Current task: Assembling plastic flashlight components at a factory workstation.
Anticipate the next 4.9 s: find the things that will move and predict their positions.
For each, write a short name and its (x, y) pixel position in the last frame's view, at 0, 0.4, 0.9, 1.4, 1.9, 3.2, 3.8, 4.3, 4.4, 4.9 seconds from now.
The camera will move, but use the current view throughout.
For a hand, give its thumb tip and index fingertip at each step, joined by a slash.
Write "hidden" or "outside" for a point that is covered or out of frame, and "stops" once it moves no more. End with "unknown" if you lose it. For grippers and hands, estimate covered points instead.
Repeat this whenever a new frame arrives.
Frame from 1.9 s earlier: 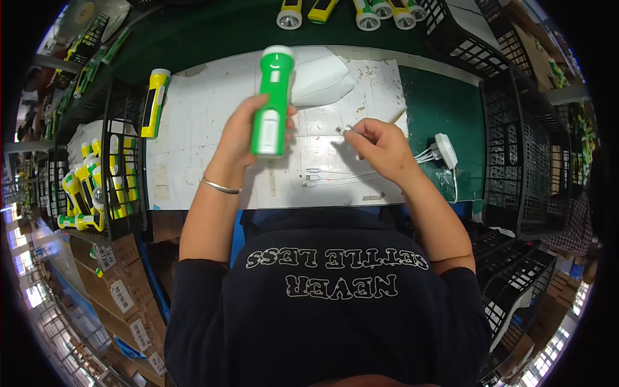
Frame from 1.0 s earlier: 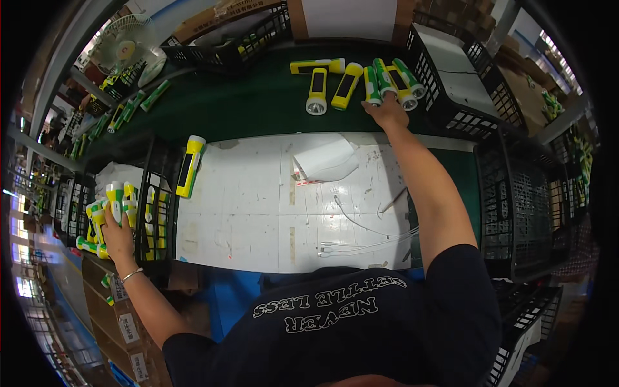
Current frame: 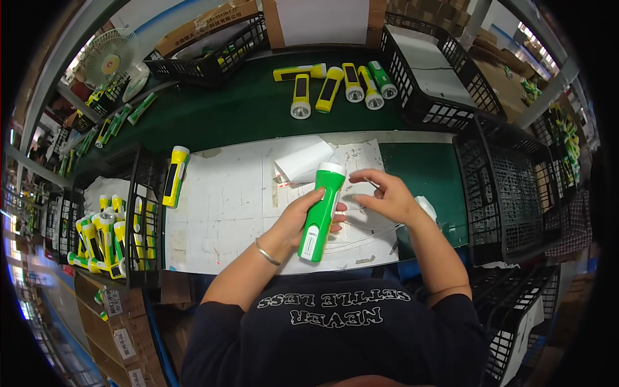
green and yellow flashlight: (321, 212) (317, 201) (331, 209) (333, 228) (338, 228) (309, 198) (321, 201) (297, 198) (299, 197) (317, 187)
white charging cable: (362, 228) (362, 228) (362, 228) (362, 228) (362, 228) (362, 228) (362, 228) (355, 221) (354, 220) (363, 213)
left hand: (320, 191)/(338, 195) (311, 175)/(328, 185) (320, 180)/(342, 183) (346, 183)/(347, 178) (338, 189)/(349, 191) (307, 172)/(319, 180) (297, 222)/(300, 197) (305, 222)/(294, 196) (306, 220)/(294, 194) (322, 216)/(309, 188)
right hand: (359, 201)/(353, 179) (352, 213)/(352, 205) (326, 240)/(321, 234) (320, 259)/(320, 260) (321, 254)/(320, 256) (324, 188)/(350, 195) (353, 209)/(346, 170) (324, 204)/(329, 187) (323, 203)/(329, 190) (335, 193)/(335, 196)

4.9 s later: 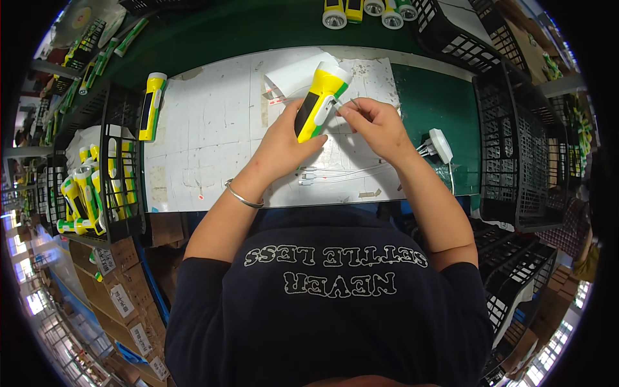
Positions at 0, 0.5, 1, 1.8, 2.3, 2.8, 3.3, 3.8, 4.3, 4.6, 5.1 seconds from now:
green and yellow flashlight: (320, 104) (320, 109) (168, 84) (97, 163) (83, 187) hidden hidden hidden hidden hidden hidden
green and yellow flashlight: (334, 11) (334, 11) (334, 11) (331, 3) (278, 32) (337, 131) (328, 123) (325, 111) (312, 131) (310, 108) (313, 134)
white charging cable: (372, 140) (374, 148) (379, 152) hidden hidden hidden hidden hidden hidden (362, 147) (362, 147)
left hand: (324, 140)/(309, 106) (314, 138)/(305, 97) (219, 93)/(177, 71) (103, 166)/(92, 162) (262, 92)/(223, 38) (320, 96)/(347, 104) (320, 97)/(337, 105) (325, 89)/(338, 93) (319, 101)/(327, 98) (295, 73)/(323, 86) (321, 102)/(331, 111)
right hand: (341, 114)/(340, 117) (341, 119)/(338, 125) (347, 128)/(348, 130) (331, 28)/(324, 5) (332, 38)/(313, 5) (411, 139)/(396, 115) (381, 141)/(368, 123) (363, 138)/(364, 139) (335, 154)/(348, 155) (330, 198)/(346, 187) (354, 104)/(373, 118)

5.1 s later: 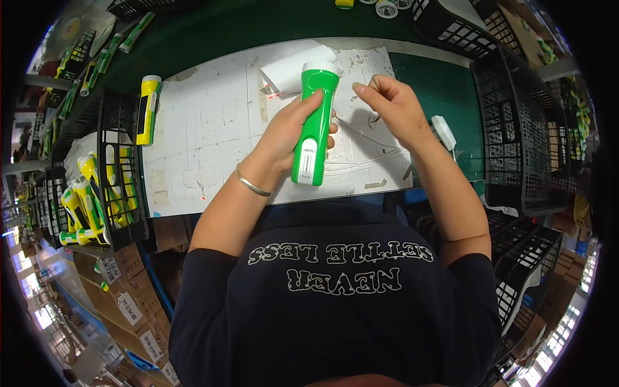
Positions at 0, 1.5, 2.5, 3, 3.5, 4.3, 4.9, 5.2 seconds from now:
green and yellow flashlight: (314, 124) (308, 96) (317, 99) (236, 104) (61, 190) hidden hidden hidden
green and yellow flashlight: (385, 7) (385, 7) (385, 7) (385, 7) outside (330, 97) (317, 107) (321, 108)
thin metal pin: hidden hidden (348, 96) (353, 109) hidden hidden (367, 107) hidden
left hand: (319, 93)/(330, 102) (315, 130)/(296, 98) (309, 125)/(296, 88) (210, 111)/(266, 85) (72, 186)/(60, 190) (316, 67)/(357, 92) (309, 79)/(331, 91) (312, 80)/(333, 90)
right hand: (353, 93)/(373, 106) (329, 101)/(337, 95) (336, 105)/(339, 112) (342, 118)/(342, 117) (380, 18)/(394, 2) (392, 84)/(361, 48) (363, 118)/(365, 108) (350, 128)/(354, 132)

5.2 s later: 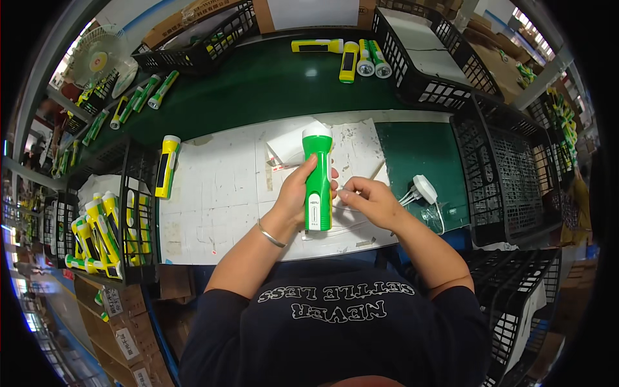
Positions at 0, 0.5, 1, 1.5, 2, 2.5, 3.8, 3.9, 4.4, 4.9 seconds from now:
green and yellow flashlight: (317, 179) (332, 199) (342, 208) (338, 210) (331, 197) (315, 191) (299, 194) (294, 195) (299, 178) (315, 174)
left hand: (310, 155)/(327, 163) (319, 156)/(341, 158) (343, 163)/(344, 161) (347, 165)/(346, 164) (325, 177)/(339, 183) (321, 163)/(328, 162) (286, 230)/(286, 207) (300, 227)/(297, 200) (309, 204)/(292, 176) (322, 202)/(305, 172)
right hand: (341, 195)/(346, 198) (329, 243)/(319, 238) (316, 254)/(315, 265) (314, 253)/(321, 263) (324, 228)/(322, 237) (337, 207)/(345, 205) (343, 204)/(330, 163) (331, 201)/(320, 165) (326, 188)/(328, 191) (333, 186)/(337, 193)

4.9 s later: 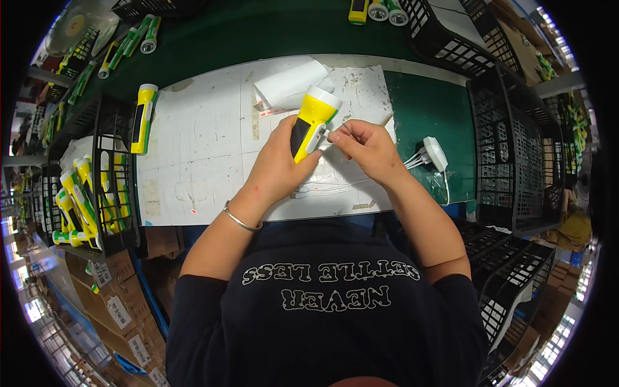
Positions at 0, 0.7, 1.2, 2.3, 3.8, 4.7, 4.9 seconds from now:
green and yellow flashlight: (311, 126) (313, 124) (327, 173) (310, 146) (149, 102) (83, 172) (88, 183)
white charging cable: (364, 163) (363, 164) (363, 145) stops
thin metal pin: (346, 129) (338, 130) hidden (361, 119) hidden hidden hidden
left hand: (317, 156)/(298, 119) (309, 151)/(294, 114) (336, 195)/(339, 157) (309, 120)/(321, 126) (159, 140)/(127, 118) (94, 177)/(69, 187) (97, 192)/(73, 196)
right hand: (331, 138)/(335, 147) (328, 140)/(332, 148) (351, 112)/(345, 115) (373, 110)/(353, 119) (355, 37)/(355, 33) (381, 13)/(388, 7) (375, 17)/(374, 8)

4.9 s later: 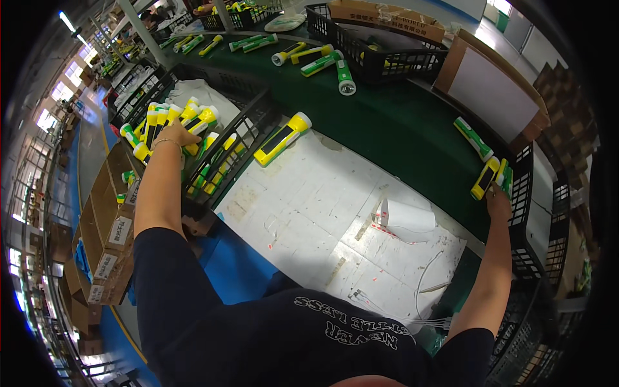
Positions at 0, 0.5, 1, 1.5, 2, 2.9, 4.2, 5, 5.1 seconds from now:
green and yellow flashlight: (500, 174) (475, 195) (464, 202) (419, 255) (408, 257) (384, 302) (398, 273) (398, 258) (397, 264)
left hand: (197, 141)/(174, 119) (329, 139)/(339, 99) (419, 238)/(426, 208) (431, 231)/(432, 254) (420, 232)/(420, 254) (420, 267)/(418, 267) (411, 254)/(411, 264) (400, 224)/(410, 251) (411, 253)/(413, 248)
right hand: (489, 191)/(493, 182) (505, 208)/(504, 202) (464, 229)/(472, 225) (415, 294)/(410, 289) (415, 298)/(413, 296) (358, 317)/(347, 317) (413, 303)/(397, 305) (373, 292)/(391, 299) (386, 278)/(404, 288)

